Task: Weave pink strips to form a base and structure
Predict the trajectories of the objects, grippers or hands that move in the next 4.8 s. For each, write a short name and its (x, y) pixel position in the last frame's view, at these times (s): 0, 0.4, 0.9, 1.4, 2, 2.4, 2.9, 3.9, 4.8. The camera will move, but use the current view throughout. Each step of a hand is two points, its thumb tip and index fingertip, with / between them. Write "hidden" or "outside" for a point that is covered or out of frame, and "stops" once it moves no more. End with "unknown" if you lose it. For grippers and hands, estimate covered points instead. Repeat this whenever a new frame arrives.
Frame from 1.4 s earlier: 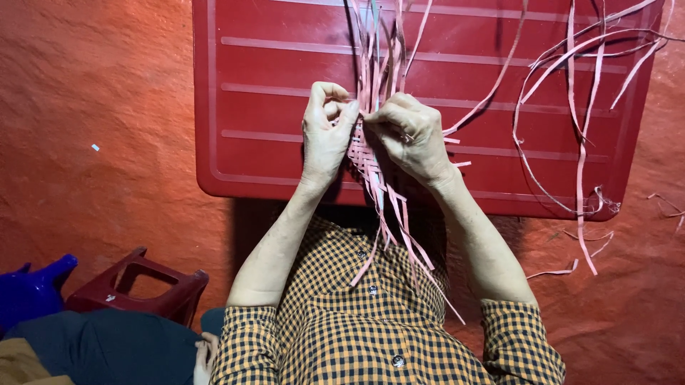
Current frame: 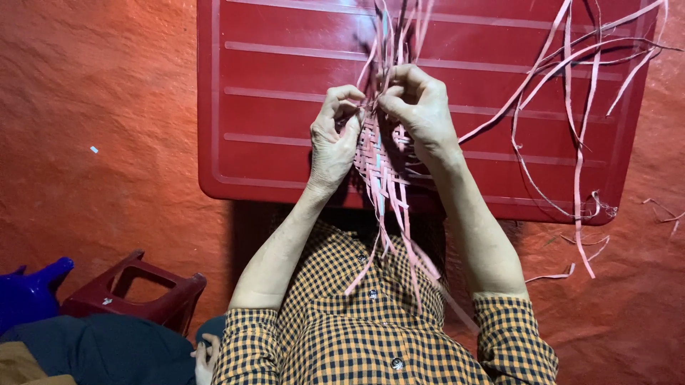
left hand: (356, 118)/(362, 99) (349, 105)/(358, 109) (362, 109)/(365, 105) (349, 116)/(357, 109) (362, 104)/(352, 112) (360, 100)/(353, 99) (373, 101)/(361, 103) (382, 135)/(383, 122) (370, 112)/(375, 113)
right hand: (378, 100)/(379, 79) (367, 118)/(373, 105) (374, 124)/(374, 111) (380, 126)/(380, 121) (384, 119)/(373, 117) (391, 116)/(375, 114) (385, 125)/(374, 119) (396, 121)/(386, 123) (385, 103)/(391, 89)

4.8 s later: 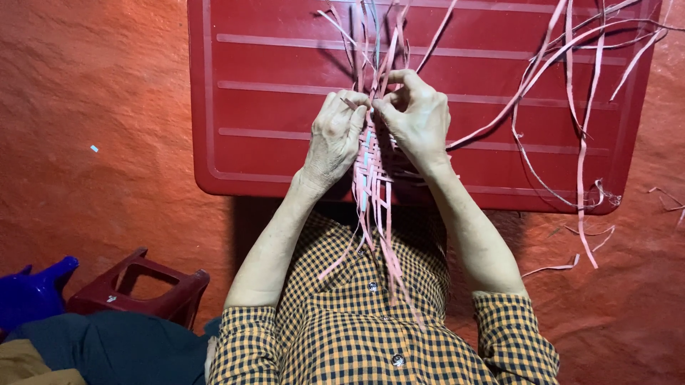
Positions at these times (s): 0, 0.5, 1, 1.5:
right hand: (379, 97)/(386, 82) (383, 106)/(389, 89) (391, 112)/(388, 94) (391, 101)/(398, 86)

